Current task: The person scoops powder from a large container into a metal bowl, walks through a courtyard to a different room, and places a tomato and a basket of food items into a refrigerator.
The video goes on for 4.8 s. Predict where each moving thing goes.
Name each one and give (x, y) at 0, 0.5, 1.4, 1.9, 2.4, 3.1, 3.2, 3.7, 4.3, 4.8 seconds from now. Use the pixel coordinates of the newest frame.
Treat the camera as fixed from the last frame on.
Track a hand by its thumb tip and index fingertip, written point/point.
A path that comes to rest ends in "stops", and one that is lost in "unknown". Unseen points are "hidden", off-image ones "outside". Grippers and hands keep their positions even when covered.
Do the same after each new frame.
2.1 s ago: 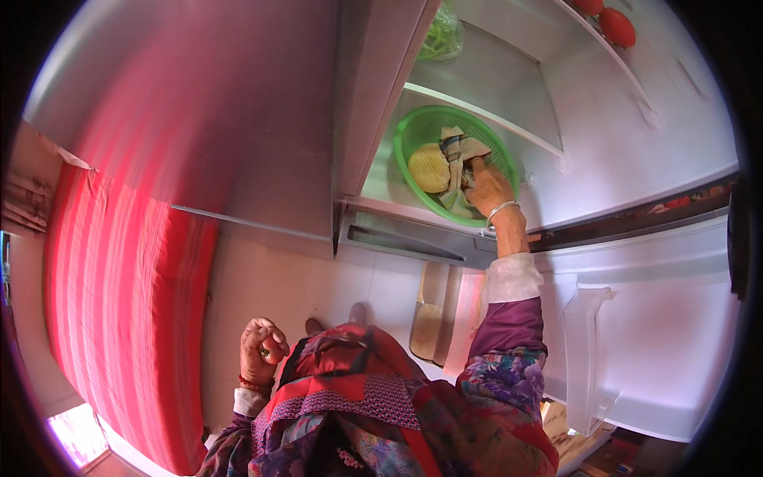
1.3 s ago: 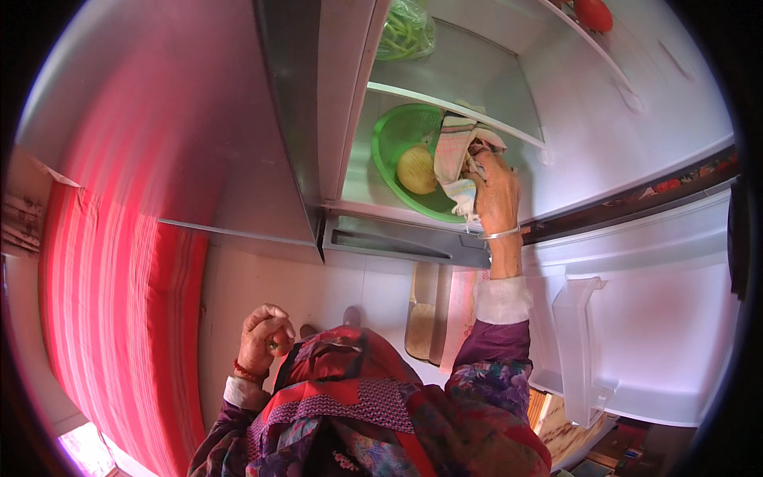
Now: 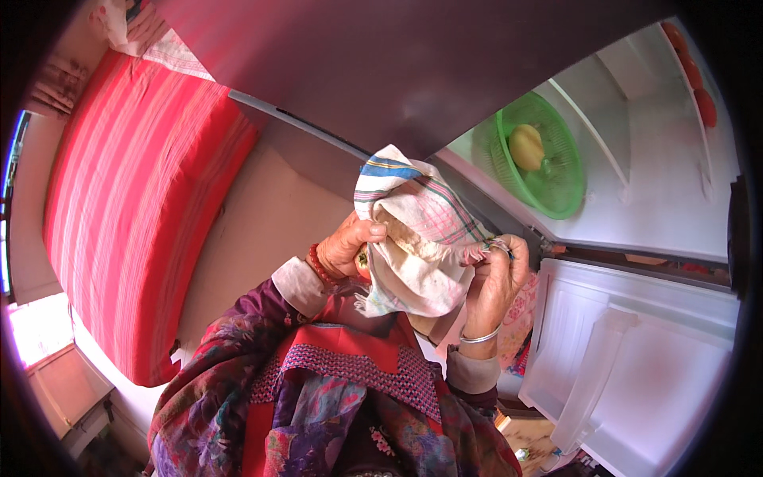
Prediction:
striped white cloth: (415, 229) (375, 227) (328, 232) (309, 248) (307, 247) (308, 248) (307, 250) (304, 250) (309, 245) (399, 223)
large piece of steamed bun: (526, 147) (526, 147) (526, 147) (526, 147) (526, 147) (526, 135) (540, 139) (596, 172) (624, 102) (627, 104)
small piece of steamed bun: (408, 238) (404, 267) (494, 253) (559, 202) (535, 139) (544, 147) (545, 149) (553, 157) (595, 130) (619, 113)
red tomato with yellow-green top: (366, 261) (348, 279) (316, 278) hidden hidden hidden hidden hidden hidden hidden
left hand: (383, 230)/(414, 200) (364, 262)/(406, 232) (332, 244)/(351, 221) (308, 257)/(323, 233) (303, 256)/(316, 233) (307, 256)/(318, 230) (307, 258)/(317, 231) (302, 261)/(312, 237) (304, 261)/(311, 232) (406, 250)/(424, 238)
right hand: (497, 246)/(500, 244) (470, 214)/(483, 191) (505, 253)/(477, 237) (570, 208)/(577, 193) (541, 149)/(548, 135) (509, 142)/(529, 124) (532, 136)/(535, 126) (619, 186)/(577, 138) (608, 101)/(629, 98) (595, 135)/(608, 125)

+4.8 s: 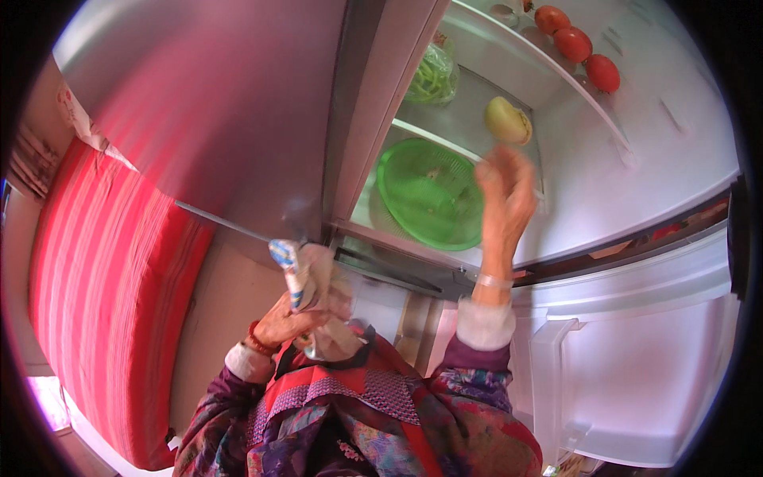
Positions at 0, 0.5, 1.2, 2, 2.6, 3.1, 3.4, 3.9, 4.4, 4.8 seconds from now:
striped white cloth: (316, 298) (390, 272) (398, 268) (427, 260) (424, 211) (430, 206) (436, 203) (428, 207) (451, 200) (454, 199)
red tomato with yellow-green top: hidden (348, 323) (323, 320) (366, 312) (387, 235) hidden hidden hidden hidden hidden
left hand: (325, 319)/(342, 307) (371, 296)/(378, 290) (349, 293)/(358, 265) (397, 283)/(405, 279) (392, 201)/(391, 193) (418, 203)/(411, 185) (427, 223)/(425, 189) (427, 276)/(434, 240) (402, 261)/(402, 230) (398, 251)/(399, 224)
right hand: (476, 169)/(496, 152) (416, 265)/(418, 255) (494, 254)/(499, 242) (509, 257)/(512, 249) (426, 181)/(446, 146) (420, 181)/(443, 151) (436, 153)/(464, 130) (428, 172)/(437, 162) (415, 219)/(410, 213) (395, 183)/(393, 160)

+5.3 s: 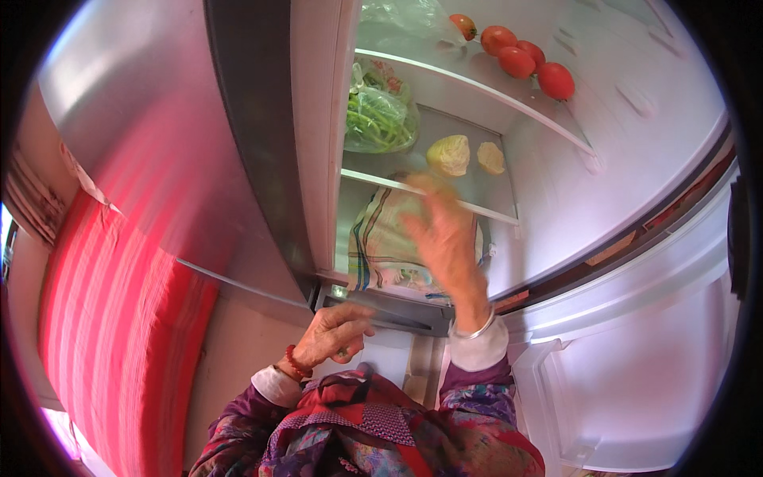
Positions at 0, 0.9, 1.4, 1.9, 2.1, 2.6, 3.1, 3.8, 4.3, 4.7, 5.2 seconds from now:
large piece of steamed bun: (448, 155) (404, 225) (395, 236) stops
small piece of steamed bun: (491, 157) (491, 157) (491, 157) (444, 163) (423, 215) (439, 235) (429, 240) stops
red tomato with yellow-green top: (343, 351) hidden hidden (290, 371) (284, 350) (302, 321) (305, 319) hidden hidden (472, 40) (472, 40)
large deep red tomato: (556, 81) (556, 81) (556, 81) (556, 81) (556, 81) (556, 81) (556, 81) (556, 81) (556, 81) (550, 74) (557, 56)
left hand: (361, 323)/(370, 316) (361, 336)/(372, 325) (334, 345)/(346, 333) (289, 342)/(305, 342) (274, 325)/(297, 329) (269, 289)/(315, 285) (274, 291)/(327, 286) (264, 312)/(309, 294) (291, 307)/(335, 290) (288, 307)/(329, 291) (297, 313)/(338, 297)
right hand: (400, 219)/(406, 186) (402, 235)/(403, 214) (451, 175)/(456, 158) (440, 176)/(439, 148) (419, 225)/(417, 194) (434, 245)/(436, 216) (318, 331)/(305, 304) (476, 51)/(462, 31) (477, 40)/(473, 36) (546, 82)/(548, 60) (581, 51)/(567, 39)

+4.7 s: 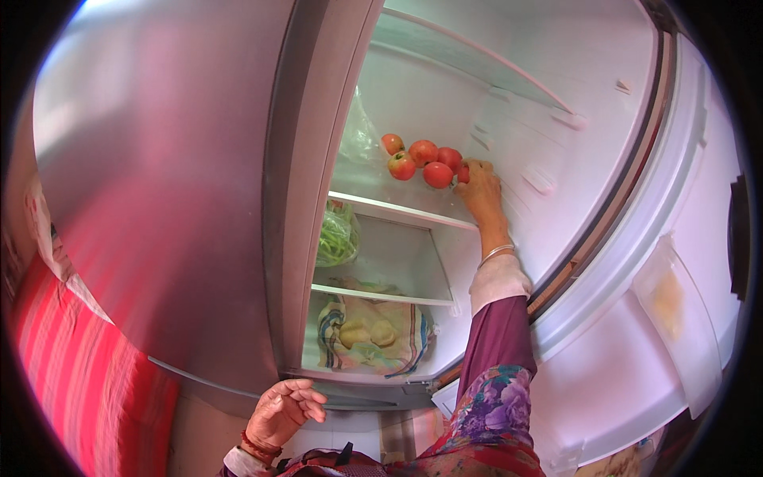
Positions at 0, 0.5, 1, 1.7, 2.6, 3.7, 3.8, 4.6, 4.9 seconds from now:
large deep red tomato: (466, 174) (470, 162) (477, 173) (420, 311) (372, 308) (364, 311) stops
ribbed red-orange tomato: (448, 159) (448, 159) (448, 159) hidden hidden (449, 157) (448, 157) (460, 143) (460, 136)
left hand: (277, 398)/(308, 383) (286, 402)/(316, 386) (310, 390)/(338, 375) (297, 422)/(324, 404) unknown
right hand: (464, 181)/(465, 161) (489, 154)/(479, 143) (502, 162)/(483, 150) (440, 320)/(419, 285) (375, 303)/(378, 290) (456, 154)/(453, 141) (454, 157)/(450, 143) (469, 132)/(465, 132) (476, 125)/(462, 127)

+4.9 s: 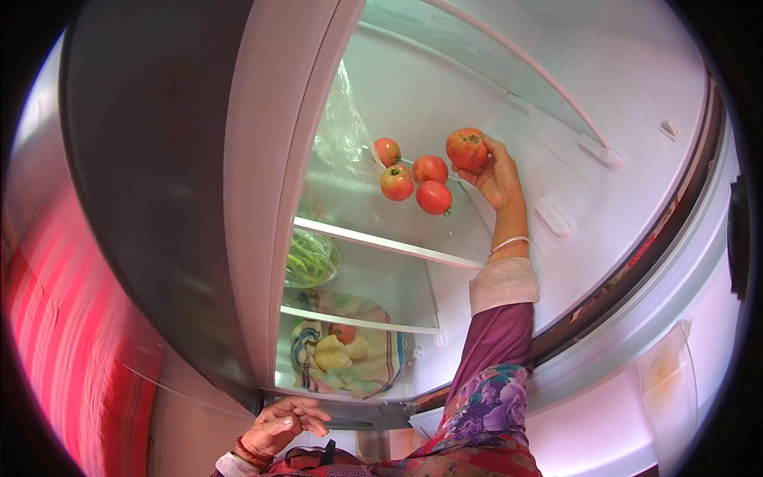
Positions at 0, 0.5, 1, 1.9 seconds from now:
ribbed red-orange tomato: (467, 148) (476, 140) (457, 176) (459, 180)
round light red tomato: (429, 171) (429, 171) (429, 171) (459, 135)
right hand: (486, 137)/(470, 136) (496, 133)/(482, 132) (457, 174)/(461, 154) (477, 119)/(459, 115)

